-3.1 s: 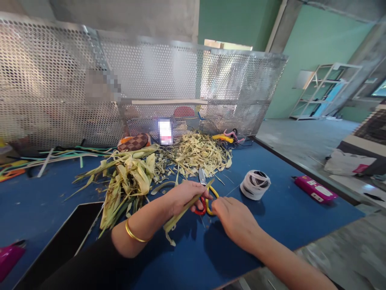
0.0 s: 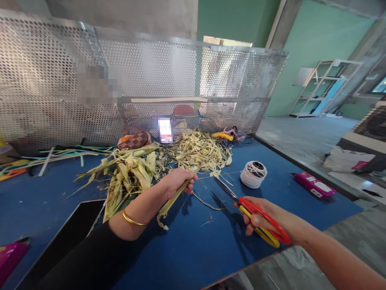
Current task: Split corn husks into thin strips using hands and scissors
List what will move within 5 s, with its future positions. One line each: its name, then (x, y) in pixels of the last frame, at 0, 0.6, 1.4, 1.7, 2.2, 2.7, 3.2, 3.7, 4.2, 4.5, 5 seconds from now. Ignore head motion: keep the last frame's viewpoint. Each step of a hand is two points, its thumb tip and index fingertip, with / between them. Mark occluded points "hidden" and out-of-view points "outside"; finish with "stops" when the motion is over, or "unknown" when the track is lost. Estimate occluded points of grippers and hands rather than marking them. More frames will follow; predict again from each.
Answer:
scissors with red and yellow handles: (249, 209) (243, 202) (235, 195) (229, 193) stops
bundle of corn husk strips: (174, 198) (175, 197) (172, 194) (172, 188) (177, 189) (180, 191) (183, 186) (188, 181) (193, 176) (177, 178) (193, 181)
left hand: (197, 177)/(197, 179) (198, 175)/(197, 180) (196, 174)/(195, 177) (195, 168)/(193, 173) (195, 163)/(194, 169) (196, 166)/(198, 171) (199, 168)/(200, 176) (199, 175)/(200, 182) (201, 173)/(203, 182) (191, 165)/(193, 171) (203, 177)/(204, 185)
right hand: (248, 218)/(239, 214) (238, 198)/(237, 204) (233, 195)/(234, 193) (210, 179)/(209, 179) (195, 171)/(199, 177) (204, 164)/(206, 170) (210, 157)/(211, 163) (215, 152)/(213, 158) (209, 162)/(212, 167) (202, 183)/(206, 190) (205, 165)/(209, 170)

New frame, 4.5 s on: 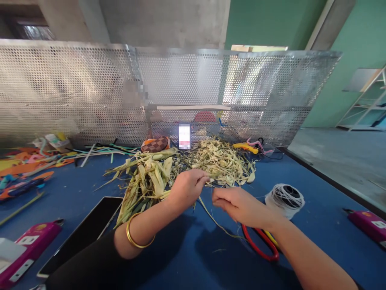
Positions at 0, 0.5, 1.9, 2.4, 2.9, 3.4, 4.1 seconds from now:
bundle of corn husk strips: (190, 190) (207, 197) (190, 198) (189, 201) (190, 206) (187, 195) (198, 207)
left hand: (207, 178)/(208, 185) (219, 195)/(220, 205) (206, 175)/(207, 182) (210, 181)/(210, 188) (210, 207)/(211, 213) (204, 191)/(205, 201) (212, 180)/(213, 183)
right hand: (217, 202)/(221, 211) (222, 180)/(227, 187) (217, 184)/(218, 192) (220, 180)/(222, 187) (216, 192)/(219, 200) (212, 195)/(212, 203) (218, 180)/(221, 188)

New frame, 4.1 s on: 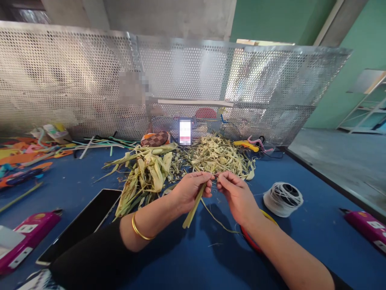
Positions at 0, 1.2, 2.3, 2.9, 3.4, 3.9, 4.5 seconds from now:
bundle of corn husk strips: (197, 202) (198, 206) (196, 216) (198, 213) (201, 218) (200, 226) (197, 231)
left hand: (212, 176)/(213, 179) (212, 179)/(215, 181) (212, 188)/(213, 185) (211, 184)/(211, 188) (211, 186)/(211, 189) (213, 191)/(212, 196) (217, 199)/(217, 202)
right hand: (219, 176)/(221, 184) (218, 176)/(218, 179) (212, 185)/(216, 194) (215, 183)/(216, 189) (215, 186)/(215, 192) (214, 190)/(217, 194) (212, 190)/(215, 193)

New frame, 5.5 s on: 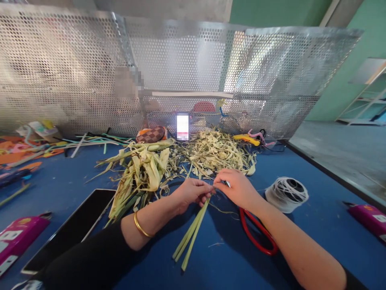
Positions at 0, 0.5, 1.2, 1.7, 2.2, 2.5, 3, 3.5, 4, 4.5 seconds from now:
bundle of corn husk strips: (195, 226) (195, 221) (199, 223) (188, 210) (189, 212) (195, 212) (192, 208) (192, 209) (189, 207) (194, 210)
left hand: (216, 187)/(214, 195) (214, 189)/(210, 188) (213, 189)/(211, 188) (206, 184)/(207, 190) (207, 184)/(208, 187) (208, 183)/(208, 187) (207, 183)/(206, 186) (206, 182)/(207, 185) (198, 181)/(197, 186) (205, 174)/(203, 178)
right hand: (214, 184)/(215, 188) (216, 185)/(214, 187) (215, 189)/(207, 182) (210, 188)/(206, 184) (208, 188)/(206, 187) (208, 185)/(211, 188) (213, 182)/(212, 185) (213, 181)/(213, 185) (213, 183)/(215, 190) (210, 179)/(212, 186)

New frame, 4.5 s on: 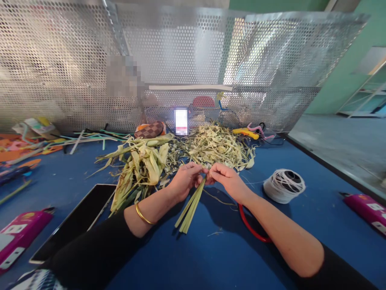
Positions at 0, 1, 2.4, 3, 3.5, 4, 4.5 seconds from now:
bundle of corn husk strips: (193, 202) (193, 206) (197, 211) (194, 208) (192, 207) (192, 206) (189, 200)
left hand: (204, 167)/(202, 172) (207, 171)/(204, 178) (213, 177)/(210, 183) (212, 176)/(209, 180) stops
right hand: (209, 172)/(211, 179) (210, 175)/(211, 181) (212, 177)/(205, 173) (211, 178)/(209, 180) (211, 177)/(213, 181) (214, 173)/(208, 167) (210, 179)/(206, 175)

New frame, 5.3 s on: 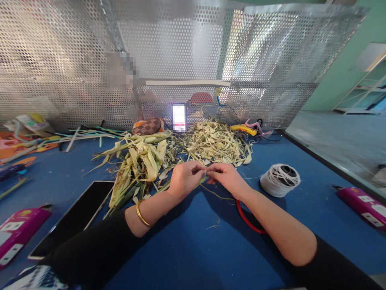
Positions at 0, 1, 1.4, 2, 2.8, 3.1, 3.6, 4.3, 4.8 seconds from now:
scissors with red and yellow handles: (244, 208) (244, 208) (244, 208) (244, 208) (244, 208) (244, 208) (241, 195) (231, 170) (220, 184)
bundle of corn husk strips: (187, 189) (190, 191) (195, 196) (190, 200) (188, 182) (184, 186) (181, 167) (175, 155) (173, 154)
left hand: (202, 171)/(206, 173) (198, 169)/(197, 173) (202, 164)/(200, 168) (203, 166)/(200, 169) (211, 164)/(206, 169) (210, 161)/(201, 170) (205, 158)/(201, 163) (194, 150)/(186, 159) (186, 147)/(179, 158)
right hand: (204, 173)/(204, 174) (215, 166)/(217, 169) (209, 166)/(211, 171) (205, 172)/(205, 173) (214, 159)/(212, 162) (206, 169)/(203, 175) (256, 207)/(247, 198) (241, 167)/(225, 169) (226, 162)/(201, 179)

